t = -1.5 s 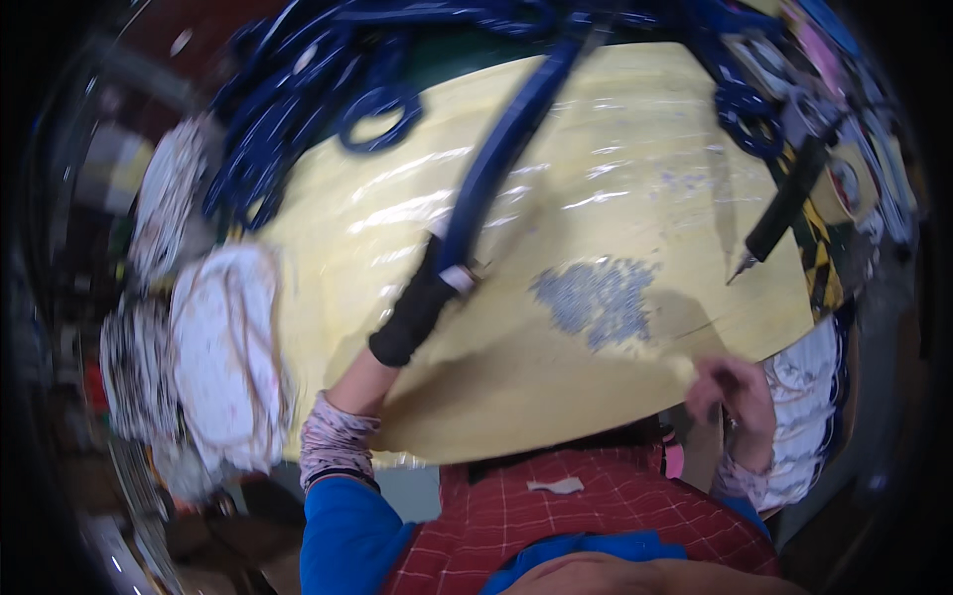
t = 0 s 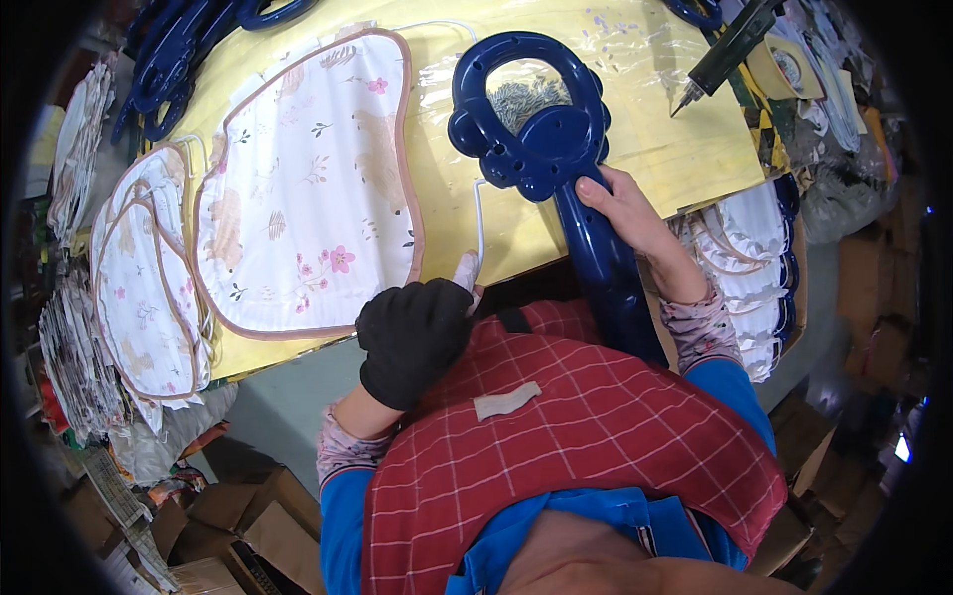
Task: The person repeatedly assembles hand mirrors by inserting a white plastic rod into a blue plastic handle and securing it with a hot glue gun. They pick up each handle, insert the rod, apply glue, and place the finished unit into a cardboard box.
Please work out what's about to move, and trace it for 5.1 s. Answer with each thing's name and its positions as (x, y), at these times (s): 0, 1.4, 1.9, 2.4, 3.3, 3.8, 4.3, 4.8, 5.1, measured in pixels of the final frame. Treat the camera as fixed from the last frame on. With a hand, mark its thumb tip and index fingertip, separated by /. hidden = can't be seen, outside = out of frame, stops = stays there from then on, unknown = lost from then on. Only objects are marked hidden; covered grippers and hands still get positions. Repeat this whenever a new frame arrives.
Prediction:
blue plastic ring handle: (573, 186) (489, 250) (482, 288) (479, 293) (482, 250) stops
floral fabric canopy with white rods: (305, 186) (339, 123) (373, 110) (303, 144) (324, 149) stops
left hand: (463, 288)/(467, 257) (454, 158)/(449, 123) (454, 187)/(414, 205) (444, 153)/(427, 162) (552, 204)/(568, 187) (550, 187)/(564, 174) (354, 255)/(346, 249) (381, 304)/(367, 296) (396, 296)/(399, 281)
right hand: (575, 180)/(562, 186) (524, 176)/(534, 150) (494, 204)/(515, 182) (479, 183)/(489, 167) (579, 176)/(584, 171) (584, 173)/(588, 164) (496, 162)/(490, 151) (551, 108)/(531, 77) (652, 75)/(648, 48)

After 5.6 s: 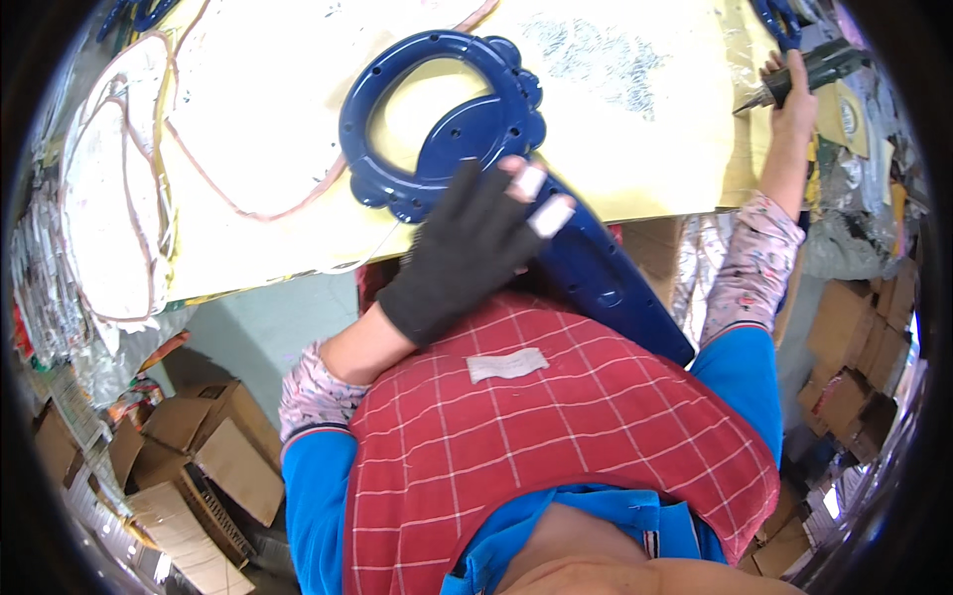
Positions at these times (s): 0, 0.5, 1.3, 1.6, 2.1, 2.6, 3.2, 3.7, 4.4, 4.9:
blue plastic ring handle: (503, 156) (520, 143) (527, 126) (452, 105) (428, 103) (540, 135) (540, 135) (637, 178) hidden hidden
floral fabric canopy with white rods: (283, 89) (283, 89) (283, 89) (283, 89) (283, 89) (335, 1) outside hidden (781, 327) hidden
black electric screwdriver: (812, 71) (774, 39) outside (427, 175) (419, 114) (788, 29) (824, 59) stops
left hand: (517, 222)/(558, 190) (558, 227)/(601, 213) (568, 209)/(603, 198) (571, 197)/(604, 184) (569, 194)/(602, 179) (280, 149)/(273, 135) (253, 126)/(225, 90) outside outside unknown
right hand: (787, 52)/(789, 53) (836, 144)/outside (588, 26)/outside (501, 203)/(418, 69) (422, 218)/(395, 157) outside/(755, 4) outside (610, 324)/(599, 298) (738, 316)/(742, 320) outside

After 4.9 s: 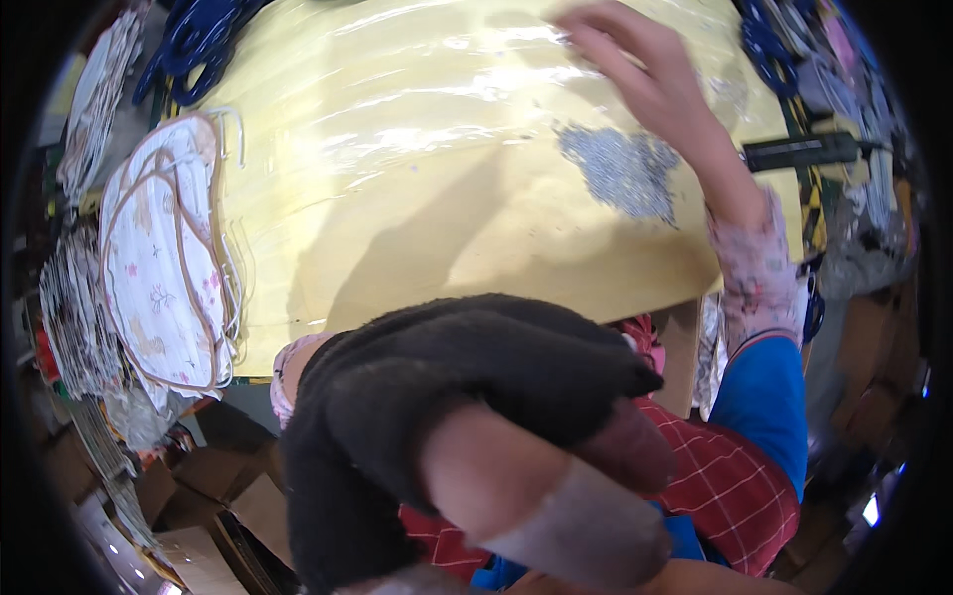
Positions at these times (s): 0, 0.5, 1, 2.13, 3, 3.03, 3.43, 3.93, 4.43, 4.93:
blue plastic ring handle: hidden (350, 21) (395, 306) (629, 249) (602, 263) (592, 270) (530, 293) (548, 348) (530, 347) (560, 279)
floral fabric canopy with white rods: (161, 260) (161, 260) (161, 260) (345, 222) (333, 190) (326, 190) (315, 167) (390, 153) (401, 140) (360, 155)
left hand: (569, 566)/(688, 500) (274, 202)/(307, 156) (437, 489)/(407, 459) (511, 344)/(516, 322) (474, 350)/(474, 326) (459, 366)/(445, 325) (410, 299)/(409, 276) (496, 257)/(471, 255) (488, 224)/(466, 237) (518, 126)/(514, 108)
right hand: (588, 46)/(566, 29) (374, 57)/(371, 33) (484, 269)/(392, 256) (635, 251)/(617, 251) (591, 271)/(582, 254) (584, 276)/(575, 256) (550, 185)/(551, 164) (561, 263)/(580, 238) (531, 260)/(558, 256) (565, 133)/(564, 123)

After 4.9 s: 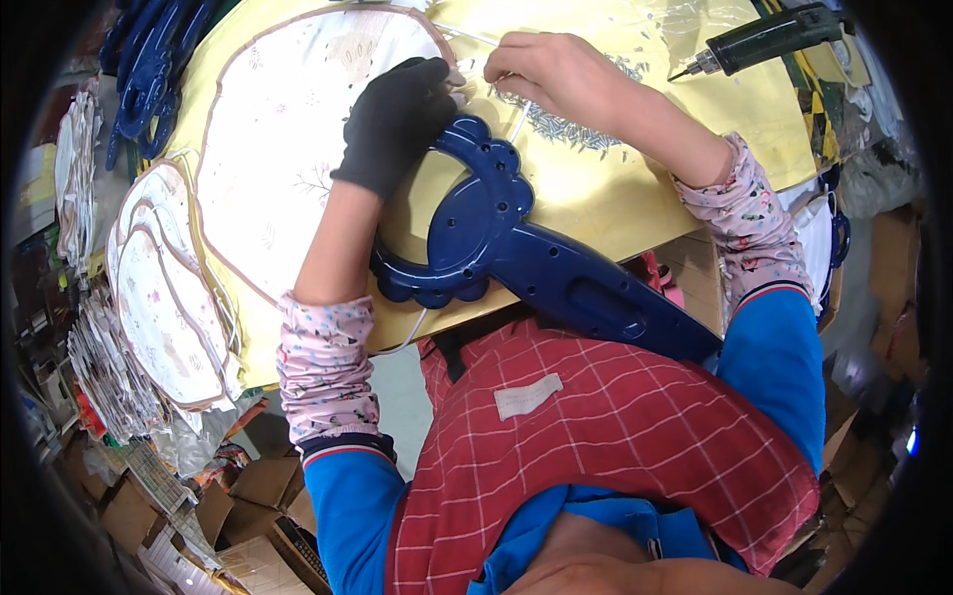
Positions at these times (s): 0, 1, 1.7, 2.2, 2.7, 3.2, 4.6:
black electric screwdriver: (771, 39) (771, 39) (771, 39) (768, 30) (697, 70) (677, 75) (443, 221)
blue plastic ring handle: (514, 253) (514, 253) (514, 253) (515, 218) (518, 214) (515, 214) (481, 220)
left hand: (449, 95)/(442, 78) (430, 315)/(417, 312) (436, 311)/(439, 292) (564, 271)/(594, 245) (571, 280)/(603, 257) (568, 281)/(602, 258) (571, 269)/(594, 244)
right hand: (501, 88)/(499, 77) (494, 80)/(493, 76) (529, 142)/(519, 130) outside/(768, 3) (782, 143)/outside (689, 153)/(562, 10) (493, 301)/(358, 123)

